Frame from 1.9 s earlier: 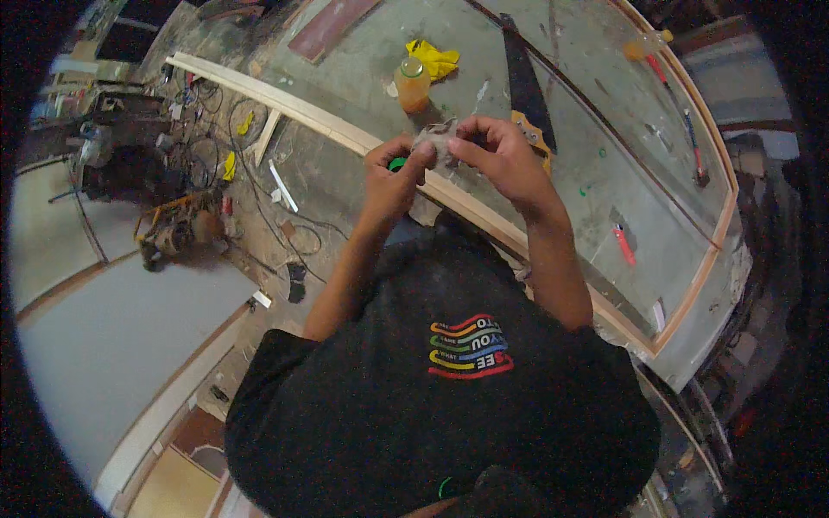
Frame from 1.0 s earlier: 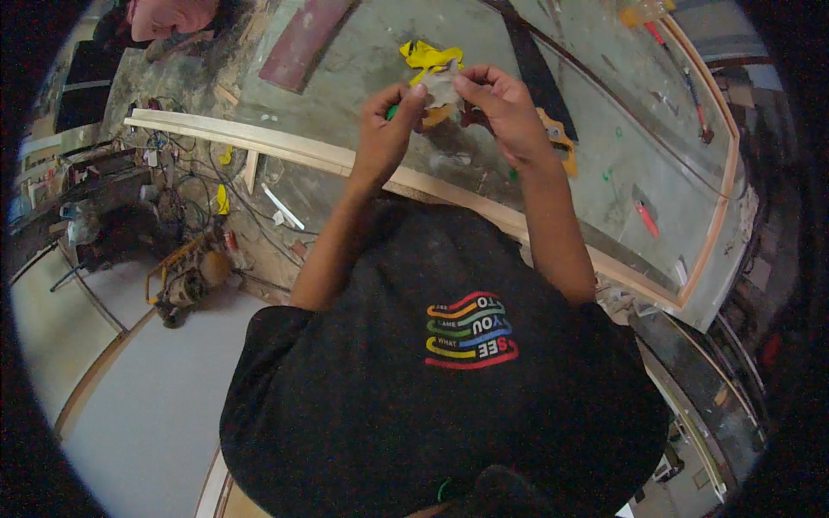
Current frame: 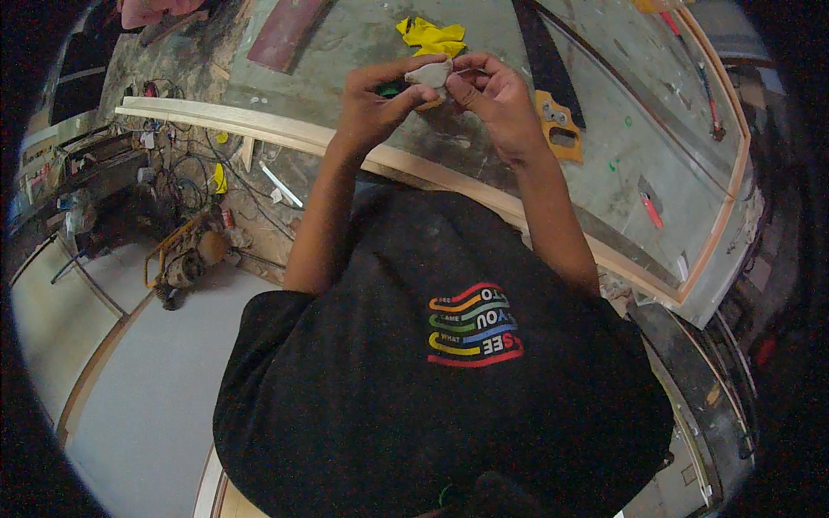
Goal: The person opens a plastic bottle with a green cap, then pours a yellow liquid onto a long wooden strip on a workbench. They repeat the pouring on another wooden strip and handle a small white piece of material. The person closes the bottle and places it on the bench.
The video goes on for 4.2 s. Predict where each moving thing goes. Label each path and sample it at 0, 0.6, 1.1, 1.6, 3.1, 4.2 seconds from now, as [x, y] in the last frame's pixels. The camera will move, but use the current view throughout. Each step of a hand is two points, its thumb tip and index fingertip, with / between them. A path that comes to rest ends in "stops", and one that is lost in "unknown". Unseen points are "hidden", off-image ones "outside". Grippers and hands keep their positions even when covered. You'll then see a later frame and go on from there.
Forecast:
green open-topped bottle cap: [389, 89] [390, 89] [379, 96] hidden [454, 154] [435, 79]
small white cloth piece: [431, 75] [428, 74] [434, 76] [430, 75] [416, 85] [426, 82]
left hand: [435, 91]/[435, 59] [437, 92]/[438, 62] [426, 90]/[417, 46] [423, 82]/[421, 58] [370, 112]/[359, 7] [462, 104]/[444, 55]
right hand: [446, 80]/[447, 64] [446, 75]/[448, 68] [460, 85]/[459, 60] [433, 97]/[440, 52] [413, 197]/[448, 113] [451, 95]/[422, 63]

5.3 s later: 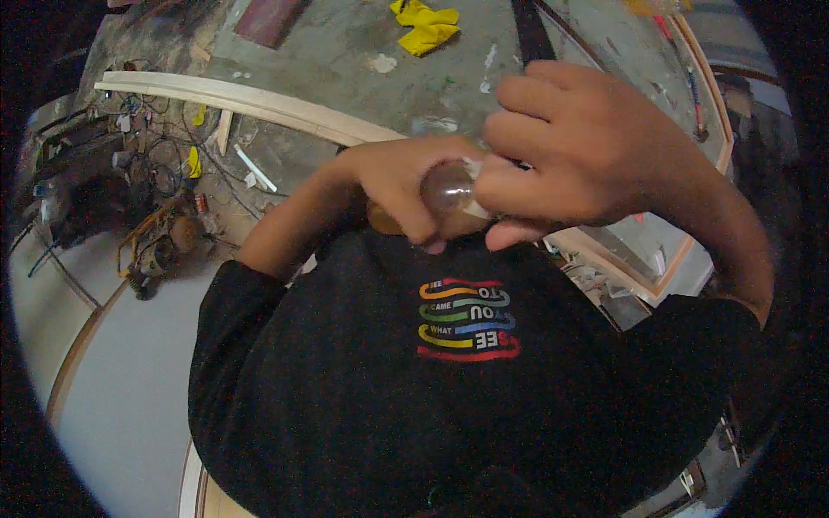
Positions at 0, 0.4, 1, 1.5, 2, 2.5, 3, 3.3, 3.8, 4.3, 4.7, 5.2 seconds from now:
clear plastic bottle of yellow liquid: [437, 194] [462, 173] [448, 198] [442, 124] [475, 160] [423, 136] [445, 198] [441, 195] [433, 189] [431, 185] [444, 194] [441, 178]
green open-topped bottle cap: hidden hidden hidden hidden [536, 137] [484, 115] [489, 194] [491, 179] [493, 151] [495, 156] [501, 177] [496, 153]
small white cloth piece: [474, 189] [489, 159] [489, 204] [474, 125] [521, 139] [456, 117] [492, 196] [493, 181] [495, 151] [500, 167] [504, 178] [501, 154]
left hand: [423, 255]/[484, 215] [462, 211]/[459, 129] [437, 249]/[487, 212] [454, 149]/[442, 92] [489, 207]/[490, 146] [444, 168]/[433, 95] [410, 249]/[471, 224] [399, 253]/[448, 224] [403, 243]/[457, 197] [464, 212]/[453, 154] [429, 266]/[504, 210] [429, 247]/[469, 217]
right hand: [504, 227]/[532, 171] [469, 166]/[508, 139] [505, 242]/[522, 170] [478, 97]/[497, 115] [523, 142]/[526, 115] [435, 154]/[483, 91] [678, 298]/[428, 290] [442, 63]/[437, 183] [681, 31]/[388, 172] [528, 53]/[440, 98] [674, 2]/[531, 18] [516, 171]/[489, 233]

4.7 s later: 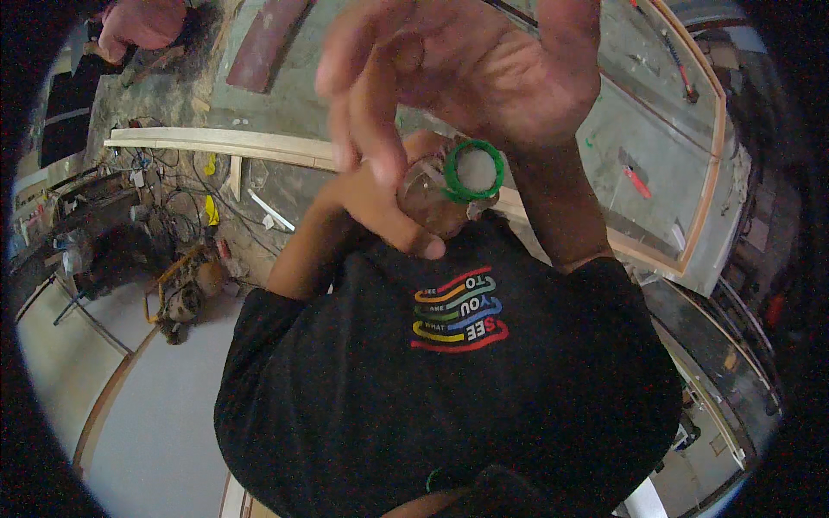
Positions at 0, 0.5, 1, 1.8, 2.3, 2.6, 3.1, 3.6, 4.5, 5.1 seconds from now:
clear plastic bottle of yellow liquid: [427, 197] [424, 183] [421, 171] [463, 194] [435, 251] [457, 244] [456, 193] [442, 205] [443, 168] [461, 187]
green open-topped bottle cap: [474, 170] [467, 149] [461, 131] [497, 185] [502, 180] [506, 176] [512, 170] [508, 209] [499, 139] [506, 155]
small white cloth piece: [475, 170] [469, 148] [463, 129] [494, 184] [500, 230] [503, 261] [489, 176] [472, 196] [501, 138] [497, 154]
left hand: [421, 265]/[483, 200] [427, 251]/[459, 217] [449, 210]/[428, 144] [470, 230]/[461, 170] [416, 289]/[463, 293] [450, 293]/[468, 263] [479, 230]/[462, 164] [462, 249]/[486, 180] [462, 210]/[442, 123] [474, 205]/[460, 163]
right hand: outside/[351, 27] [422, 140]/[450, 213] [556, 32]/[454, 78] [499, 170]/[522, 151] [505, 265]/[528, 240] [508, 254]/[533, 226] [496, 186]/[508, 140] [478, 241]/[494, 160] [498, 194]/[496, 20] [437, 84]/[402, 105]

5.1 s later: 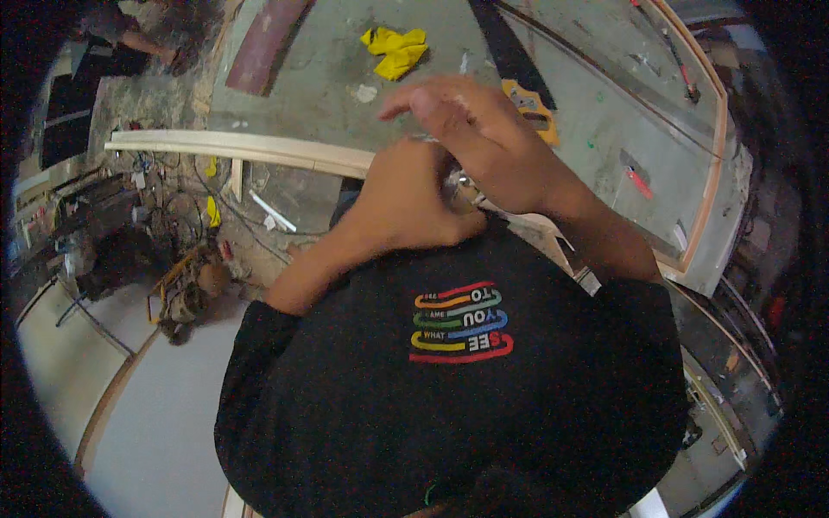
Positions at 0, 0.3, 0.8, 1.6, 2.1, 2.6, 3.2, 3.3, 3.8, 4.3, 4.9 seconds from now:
clear plastic bottle of yellow liquid: [460, 190] [466, 182] [445, 207] [449, 180] [454, 237] [458, 181] [433, 175] [432, 179] [443, 194] [446, 170] [450, 139]
green open-topped bottle cap: [506, 158] [508, 164] [497, 209] [498, 167] [471, 213] hidden hidden hidden [508, 171] [492, 212] [518, 131]
small white cloth piece: [496, 157] [494, 164] [485, 205] [501, 167] hidden hidden hidden hidden [484, 168] [482, 211] [515, 132]
left hand: [473, 209]/[460, 166] [473, 209]/[462, 158] [432, 249]/[483, 210] [462, 222]/[461, 159] [443, 223]/[493, 200] [479, 211]/[478, 170] [438, 212]/[459, 167] [440, 213]/[456, 168] [456, 228]/[465, 173] [470, 223]/[470, 179] [500, 153]/[488, 105]
right hand: [434, 88]/[399, 109] [510, 50]/[439, 88] [495, 236]/[501, 171] [474, 207]/[496, 117] [526, 268]/[437, 272] [555, 62]/[494, 131] [463, 97]/[457, 134] [459, 90]/[456, 137] [473, 227]/[457, 191] [426, 249]/[445, 241] [452, 102]/[460, 115]

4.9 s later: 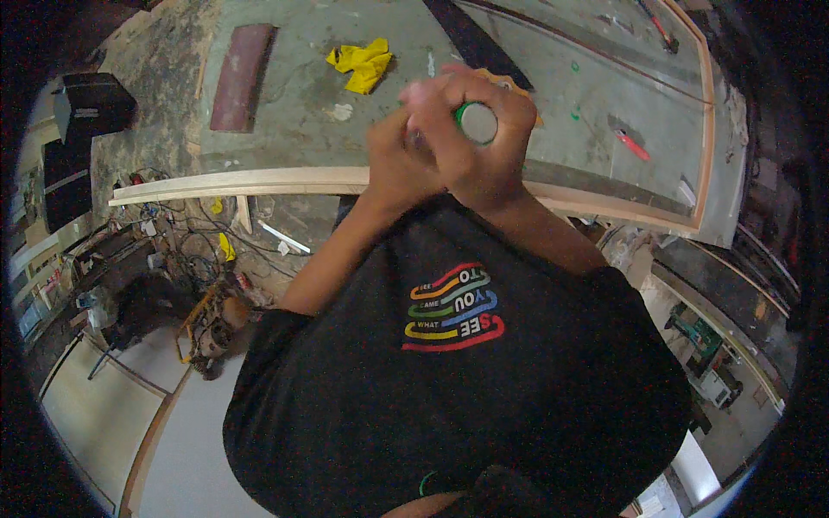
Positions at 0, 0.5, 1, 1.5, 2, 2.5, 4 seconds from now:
clear plastic bottle of yellow liquid: [421, 142] [423, 147] [425, 151] [429, 166] [434, 182] [438, 198] [407, 148]
green open-topped bottle cap: [475, 123] [462, 191] [479, 134] [450, 199] [452, 147] [503, 144] [426, 160]
small white cloth piece: [478, 123] [464, 188] [480, 134] [450, 195] [452, 147] [502, 146] [426, 159]
left hand: [473, 146]/[451, 101] [469, 214]/[469, 165] [481, 155]/[460, 109] [458, 226]/[484, 183] [482, 142]/[467, 93] [458, 228]/[474, 166] [448, 173]/[431, 104]
right hand: [404, 111]/[416, 121] [407, 239]/[429, 226] [408, 121]/[426, 132] [404, 245]/[419, 229] [401, 139]/[417, 136] [459, 180]/[459, 182] [439, 132]/[414, 121]

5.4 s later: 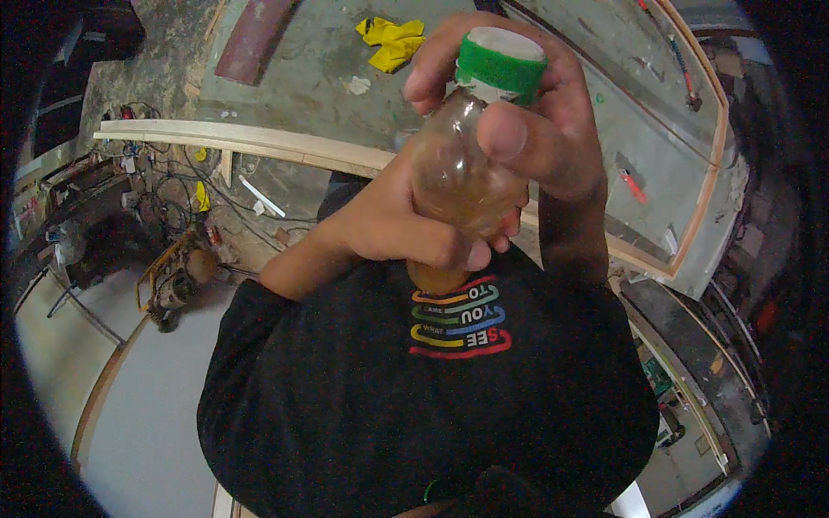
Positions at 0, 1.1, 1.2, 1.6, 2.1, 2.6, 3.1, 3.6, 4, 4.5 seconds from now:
clear plastic bottle of yellow liquid: [464, 181] [529, 229] [535, 245] [498, 217] [458, 190] [434, 116] [424, 114] [405, 104] stops
green open-topped bottle cap: [500, 65] [603, 154] [619, 177] [600, 289] [516, 194] [452, 111] [430, 109] [410, 103] [410, 105] [412, 99]
small white cloth piece: [504, 47] [617, 138] [638, 162] [612, 262] [523, 175] [454, 110] [435, 107] [412, 103] [410, 105] [412, 99]
left hand: [476, 261]/[509, 192] [509, 326]/[542, 235] [519, 329]/[552, 228] [509, 289]/[547, 241] [489, 223]/[504, 151] [439, 120]/[436, 91] [424, 127]/[423, 91] [138, 171]/[128, 163] [179, 173]/[68, 142] [122, 342]/[108, 350]
right hand: [431, 136]/[408, 86] [682, 242]/[452, 117] [686, 254]/[479, 161] [587, 373]/[581, 329] [443, 174]/[470, 200] [412, 105]/[425, 109] [394, 118]/[409, 109] [376, 105]/[394, 100] [378, 95]/[400, 98] [382, 94]/[405, 85]

